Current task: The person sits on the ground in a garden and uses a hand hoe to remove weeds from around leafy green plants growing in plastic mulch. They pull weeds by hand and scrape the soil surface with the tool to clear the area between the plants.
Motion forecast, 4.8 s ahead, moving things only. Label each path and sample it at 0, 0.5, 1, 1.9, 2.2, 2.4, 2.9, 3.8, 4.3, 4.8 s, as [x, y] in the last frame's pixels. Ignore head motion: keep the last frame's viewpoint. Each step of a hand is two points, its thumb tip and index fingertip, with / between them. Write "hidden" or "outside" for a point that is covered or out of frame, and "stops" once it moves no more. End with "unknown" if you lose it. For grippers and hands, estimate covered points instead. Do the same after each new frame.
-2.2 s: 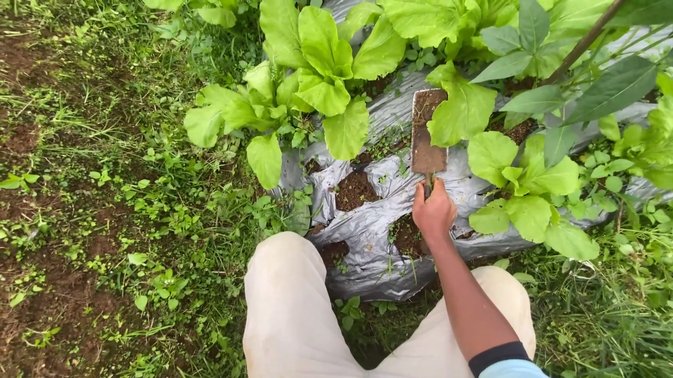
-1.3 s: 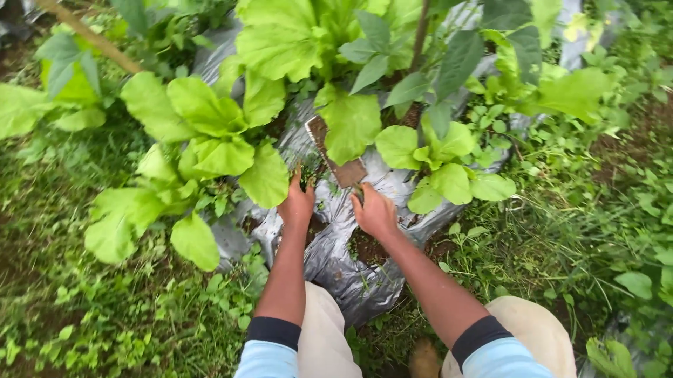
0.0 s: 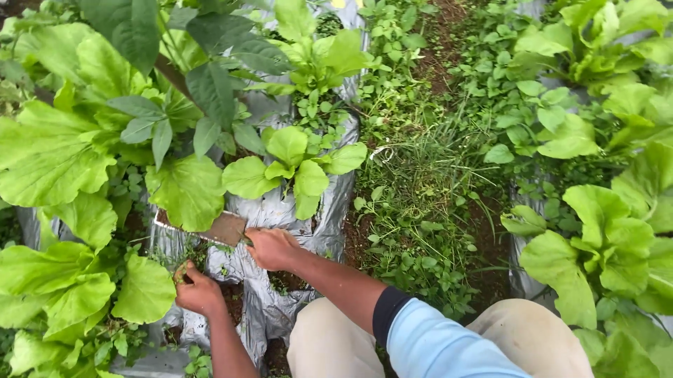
rusty broad-bladed hand hoe: [221, 228] [271, 251] [363, 207] [474, 176] [469, 182] [464, 182] [437, 173] [416, 167] [372, 169] [375, 173]
left hand: [187, 261]/[190, 270] [183, 281]/[171, 257] [211, 265]/[215, 271] [329, 277]/[330, 266] [324, 263]/[302, 247] [327, 260]/[297, 245] [324, 255]/[295, 243] [311, 254]/[300, 252] stops
right hand: [249, 248]/[251, 242] [322, 259]/[327, 258] [415, 232]/[419, 236] [483, 214]/[492, 220] [479, 218]/[485, 223] [471, 215]/[471, 221] [437, 205]/[434, 203] [411, 197]/[408, 196] [374, 200]/[373, 207] [375, 193]/[372, 204]

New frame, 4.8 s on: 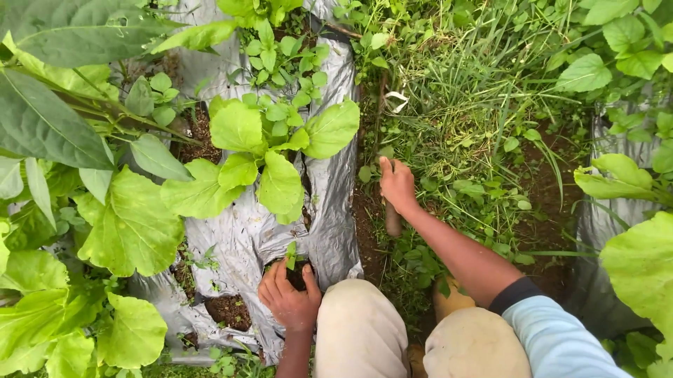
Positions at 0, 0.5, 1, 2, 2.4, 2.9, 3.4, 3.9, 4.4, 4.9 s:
rusty broad-bladed hand hoe: [380, 128] [381, 129] [386, 135] [402, 168] [379, 156] [386, 151] [382, 156] [420, 171] [421, 186] [446, 211]
right hand: [382, 157]/[381, 172] [384, 158]/[381, 175] [386, 163]/[386, 180] [404, 192]/[406, 210] [388, 185]/[385, 202] [393, 175]/[393, 192] [394, 179]/[393, 197] [430, 192]/[423, 208] [430, 214]/[426, 230] [441, 228]/[435, 236]

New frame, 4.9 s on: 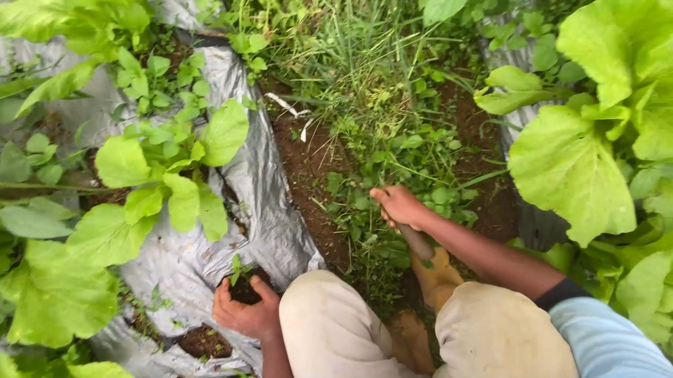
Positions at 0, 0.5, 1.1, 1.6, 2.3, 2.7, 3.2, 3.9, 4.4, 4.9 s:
rusty broad-bladed hand hoe: [374, 176] [462, 131] [454, 74] [457, 64] [459, 97] [460, 87] [463, 88] [464, 89] [458, 82] [470, 66]
right hand: [374, 194]/[374, 203] [458, 179]/[472, 190] [440, 106]/[443, 109] [445, 102]/[446, 101] [449, 139]/[455, 137] [448, 121]/[456, 119] [453, 129]/[464, 124] [450, 142]/[456, 136] [440, 140]/[445, 138] [447, 115]/[450, 111]

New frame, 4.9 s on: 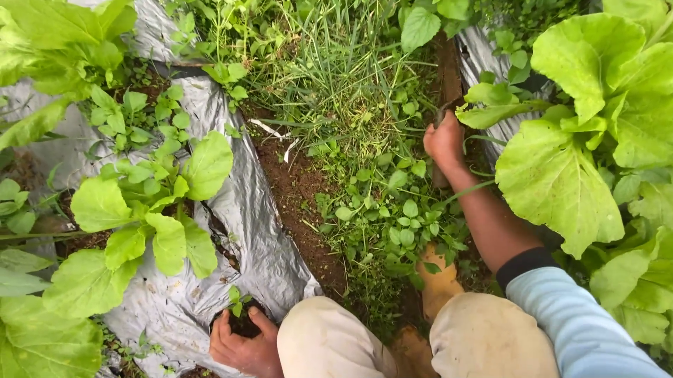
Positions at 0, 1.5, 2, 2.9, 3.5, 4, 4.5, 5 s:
rusty broad-bladed hand hoe: [450, 82] [436, 86] [435, 100] [424, 72] [310, 166] [309, 165] [372, 50] [343, 94]
pile of grass and weeds: [345, 89] [345, 89] [345, 89] [345, 89] [345, 89] [329, 97] [335, 90] [330, 94]
right hand: [431, 129]/[434, 125] [426, 129]/[427, 121] [419, 160]/[420, 148] [413, 141]/[416, 142] [344, 190]/[347, 195] [343, 183]/[348, 189] [381, 107]/[382, 103] [388, 119]/[389, 125]

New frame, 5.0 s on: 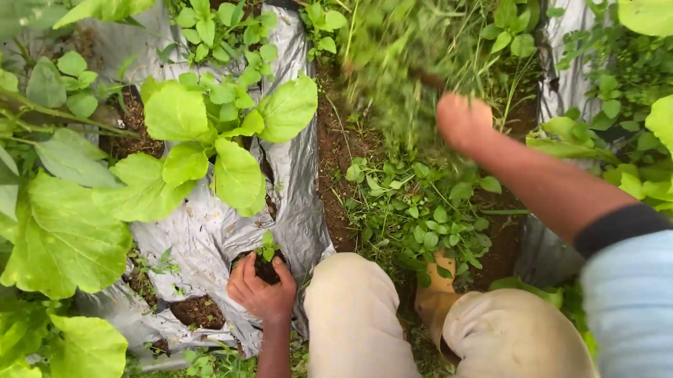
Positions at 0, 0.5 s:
pile of grass and weeds: [405, 73] [414, 149]
right hand: [458, 119]/[456, 124] [509, 103]/[517, 112]

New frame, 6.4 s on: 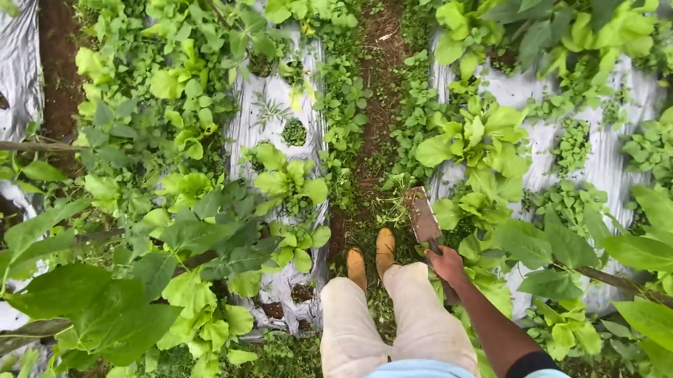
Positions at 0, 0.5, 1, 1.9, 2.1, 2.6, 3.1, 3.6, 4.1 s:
rusty broad-bladed hand hoe: [424, 220] [407, 224] [399, 201] [372, 169] [369, 158] [353, 178] [333, 190] stops
right hand: [427, 249]/[430, 252] [411, 255]/[415, 259] [408, 235]/[412, 229] [389, 197]/[391, 189] [387, 183]/[386, 178] [359, 202]/[360, 206] [336, 202]/[336, 210] stops

